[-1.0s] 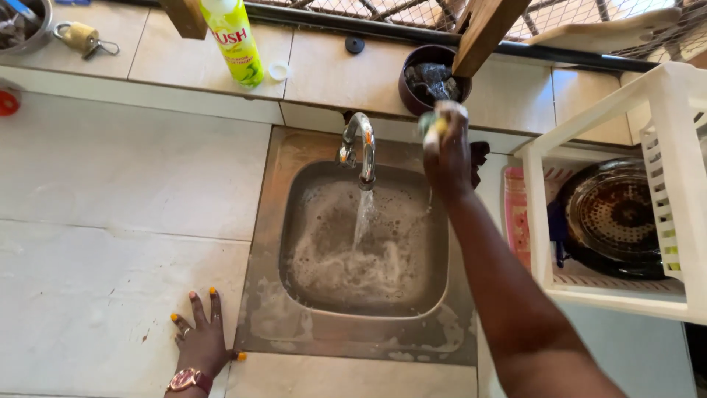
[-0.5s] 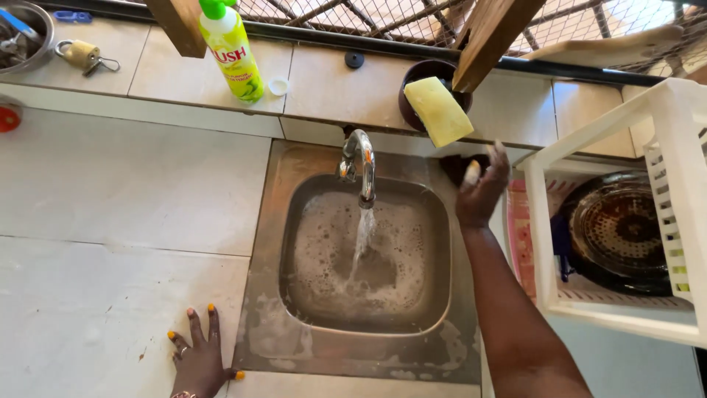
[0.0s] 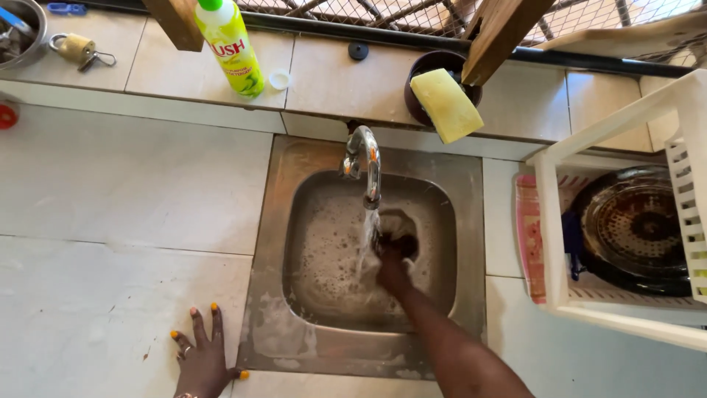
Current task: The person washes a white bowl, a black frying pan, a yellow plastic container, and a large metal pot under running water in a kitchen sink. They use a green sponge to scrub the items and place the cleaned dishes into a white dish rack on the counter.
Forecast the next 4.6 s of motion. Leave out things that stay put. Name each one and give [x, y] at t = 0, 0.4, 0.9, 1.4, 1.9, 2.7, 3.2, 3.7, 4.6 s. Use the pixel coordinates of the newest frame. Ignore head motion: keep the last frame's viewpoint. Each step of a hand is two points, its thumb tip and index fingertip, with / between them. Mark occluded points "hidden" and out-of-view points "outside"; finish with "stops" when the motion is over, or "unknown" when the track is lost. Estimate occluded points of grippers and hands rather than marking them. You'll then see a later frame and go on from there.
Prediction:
dark brown dishcloth: [398, 245] [351, 253] [325, 274] [350, 265] [308, 293] [344, 251] [316, 298] outside hidden
left hand: [244, 370]/[214, 308] [246, 371]/[213, 309] [248, 371]/[215, 310] [253, 372]/[218, 310] [277, 326]/[262, 304] [381, 222]/[396, 233] [377, 281]/[384, 271] [382, 282]/[385, 275] outside/[202, 371]
right hand: [380, 256]/[384, 239] [358, 277]/[358, 269] [367, 257]/[369, 256] [380, 289]/[381, 289] [343, 268]/[341, 265] [361, 226]/[368, 216] [338, 267]/[331, 250] [389, 238]/[395, 240] outside

